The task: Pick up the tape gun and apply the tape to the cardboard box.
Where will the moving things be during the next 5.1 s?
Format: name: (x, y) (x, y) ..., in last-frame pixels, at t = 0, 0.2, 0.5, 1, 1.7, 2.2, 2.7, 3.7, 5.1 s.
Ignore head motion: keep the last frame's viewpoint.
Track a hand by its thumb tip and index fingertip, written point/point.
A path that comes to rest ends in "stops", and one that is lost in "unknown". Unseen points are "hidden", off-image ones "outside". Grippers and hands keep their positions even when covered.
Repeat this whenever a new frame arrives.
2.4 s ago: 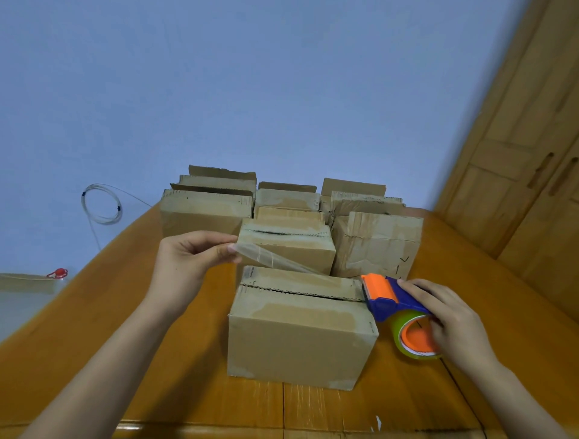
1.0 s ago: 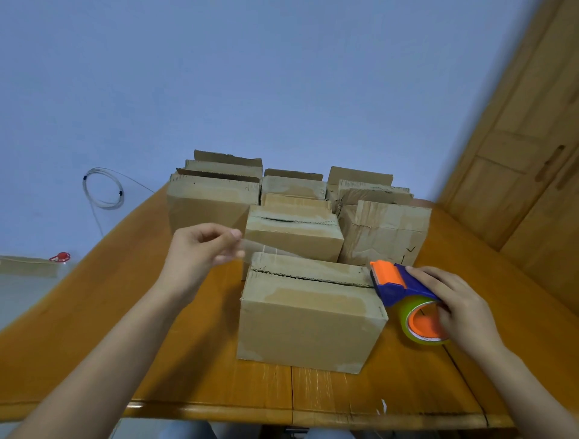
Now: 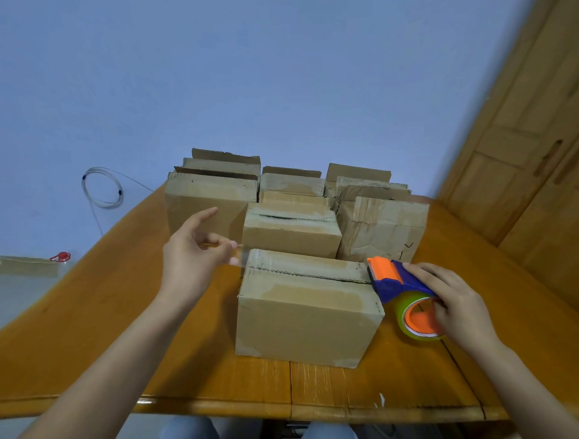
blue and orange tape gun: (405, 296) (405, 295) (406, 296) (402, 301) (380, 303) (329, 310) (350, 329) (348, 319) (395, 347)
closed cardboard box: (308, 308) (308, 308) (308, 308) (308, 308) (286, 309) (232, 303) stops
left hand: (234, 241)/(216, 204) (231, 238)/(212, 204) (229, 248)/(209, 214) (241, 267)/(225, 248) (312, 255)/(307, 233) (291, 270)/(301, 251) (290, 274)/(300, 253) (311, 276)/(299, 259) (312, 292)/(308, 299)
right hand: (423, 304)/(408, 263) (422, 304)/(407, 263) (424, 304)/(408, 263) (423, 311)/(407, 270) (401, 313)/(390, 271) (349, 321)/(339, 273) (370, 346)/(355, 293) (347, 306)/(318, 275) (413, 337)/(387, 292)

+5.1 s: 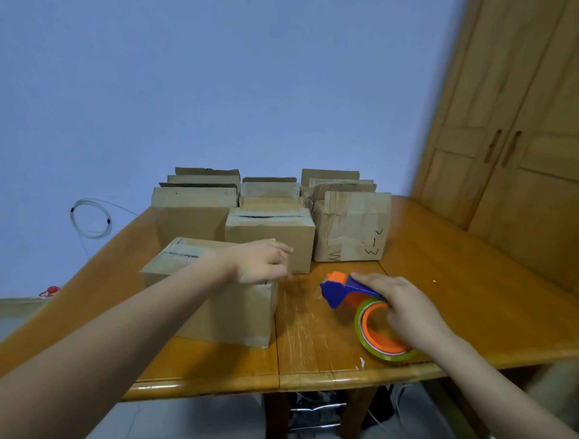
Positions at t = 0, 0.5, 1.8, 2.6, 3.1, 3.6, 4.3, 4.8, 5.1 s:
blue and orange tape gun: (366, 310) (363, 291) (353, 235) (349, 236) (365, 239) (379, 247) (375, 248) (372, 256) (367, 265)
closed cardboard box: (215, 292) (216, 293) (300, 326) stops
left hand: (287, 269)/(288, 281) (265, 268)/(276, 247) (297, 230)/(290, 202) (291, 236)/(299, 226) (258, 226)/(263, 225) (245, 237)/(253, 233) (239, 238)/(252, 233) (245, 248)/(251, 241) (250, 256)/(254, 249)
right hand: (381, 300)/(354, 263) (381, 281)/(355, 245) (367, 231)/(346, 195) (368, 231)/(337, 198) (376, 239)/(355, 204) (394, 248)/(368, 218) (390, 250)/(364, 219) (387, 258)/(362, 227) (383, 270)/(359, 236)

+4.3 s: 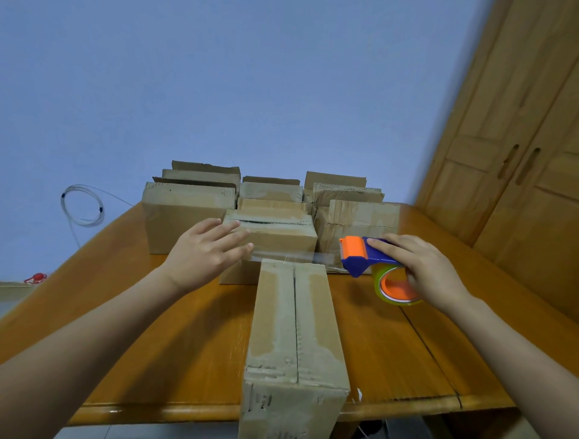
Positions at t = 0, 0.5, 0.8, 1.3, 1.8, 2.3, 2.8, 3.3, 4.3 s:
blue and orange tape gun: (381, 267) (377, 275) (371, 284) (360, 296) (360, 297) (359, 298) (360, 297) (361, 300) (308, 335)
closed cardboard box: (294, 353) (294, 353) (294, 353) (294, 353) (294, 353) (294, 353) (294, 353) (294, 352) (205, 325)
left hand: (234, 247)/(248, 242) (239, 258)/(247, 250) (245, 267)/(250, 259) (239, 293)/(254, 267) (238, 298)/(252, 261) (255, 287)/(258, 254) (244, 265)/(248, 258) (331, 267)/(324, 273) (234, 310)/(280, 277)
right hand: (396, 269)/(371, 235) (393, 278)/(369, 243) (388, 290)/(365, 252) (372, 302)/(358, 265) (379, 308)/(359, 266) (379, 306)/(360, 266) (377, 305)/(361, 265) (376, 308)/(361, 267) (299, 387)/(316, 307)

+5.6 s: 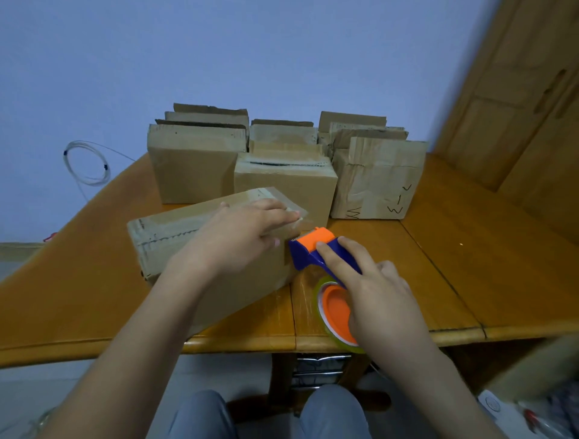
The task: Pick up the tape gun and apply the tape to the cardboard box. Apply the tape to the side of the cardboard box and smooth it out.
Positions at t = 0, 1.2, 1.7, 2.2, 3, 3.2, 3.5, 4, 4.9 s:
blue and orange tape gun: (330, 282) (375, 273) (379, 266) (368, 262) (378, 261) stops
closed cardboard box: (217, 258) (219, 253) (212, 250) stops
left hand: (279, 233)/(304, 204) (308, 212)/(297, 177) (286, 235)/(292, 192) (285, 249)/(288, 207) (276, 227)/(275, 221) (270, 205)/(275, 204) (272, 210)/(283, 195) stops
right hand: (345, 292)/(323, 228) (394, 267)/(358, 217) (382, 268)/(373, 248) (372, 240)/(346, 214) (304, 256)/(283, 218) (295, 268)/(286, 219) (293, 270)/(289, 218) (314, 234)/(305, 202) (293, 209)/(291, 193)

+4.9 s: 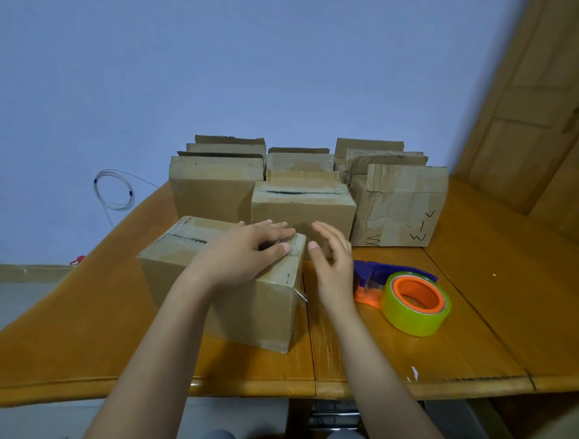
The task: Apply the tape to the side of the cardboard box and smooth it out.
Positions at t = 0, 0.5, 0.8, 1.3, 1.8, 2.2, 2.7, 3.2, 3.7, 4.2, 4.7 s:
blue and orange tape gun: (403, 296) (403, 296) (403, 296) (403, 296) (403, 296) (403, 296) (403, 296) (403, 296) (403, 296) (403, 296) (387, 294)
closed cardboard box: (223, 283) (226, 282) (226, 283) (224, 285) (227, 288) (224, 289) (225, 288) (226, 288) (240, 307) (284, 321) (293, 307)
left hand: (289, 244)/(299, 226) (290, 243)/(299, 225) (289, 242)/(299, 224) (289, 243)/(297, 225) (289, 243)/(298, 228) (289, 243)/(298, 226) (290, 244)/(298, 226) (290, 244)/(297, 225) (273, 240)/(272, 244) (308, 283)/(302, 242) (312, 287)/(305, 249)
right hand: (311, 241)/(308, 223) (310, 245)/(306, 243) (307, 260)/(307, 237) (330, 280)/(321, 253) (292, 296)/(293, 284) (293, 298)/(295, 292) (288, 291)/(311, 242) (303, 268)/(316, 231) (292, 261)/(282, 243) (311, 293)/(311, 281) (387, 263)/(379, 235)

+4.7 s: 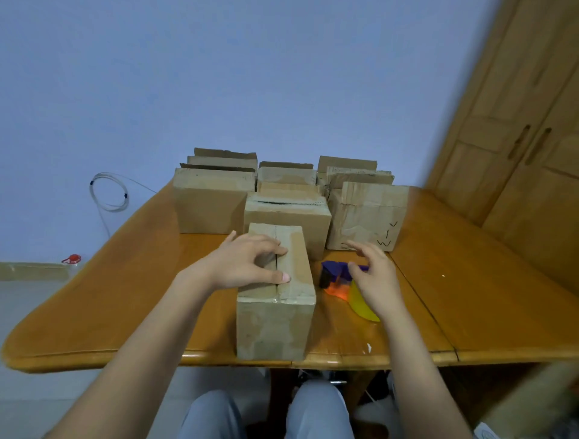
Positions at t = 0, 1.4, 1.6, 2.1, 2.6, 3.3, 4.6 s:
blue and orange tape gun: (352, 288) (352, 210) (349, 204) (352, 198) (353, 195) (360, 187) (379, 220)
closed cardboard box: (276, 291) (299, 275) stops
left hand: (291, 277)/(287, 250) (299, 201)/(289, 177) (313, 183)/(308, 160) (310, 179)/(310, 177) (320, 175)/(313, 175) (314, 169)/(311, 174) (265, 209)/(266, 209)
right hand: (351, 262)/(346, 241) (365, 198)/(352, 180) (354, 190)/(345, 174) (366, 185)/(345, 165) (368, 179)/(347, 161) (376, 170)/(353, 156) (394, 224)/(384, 190)

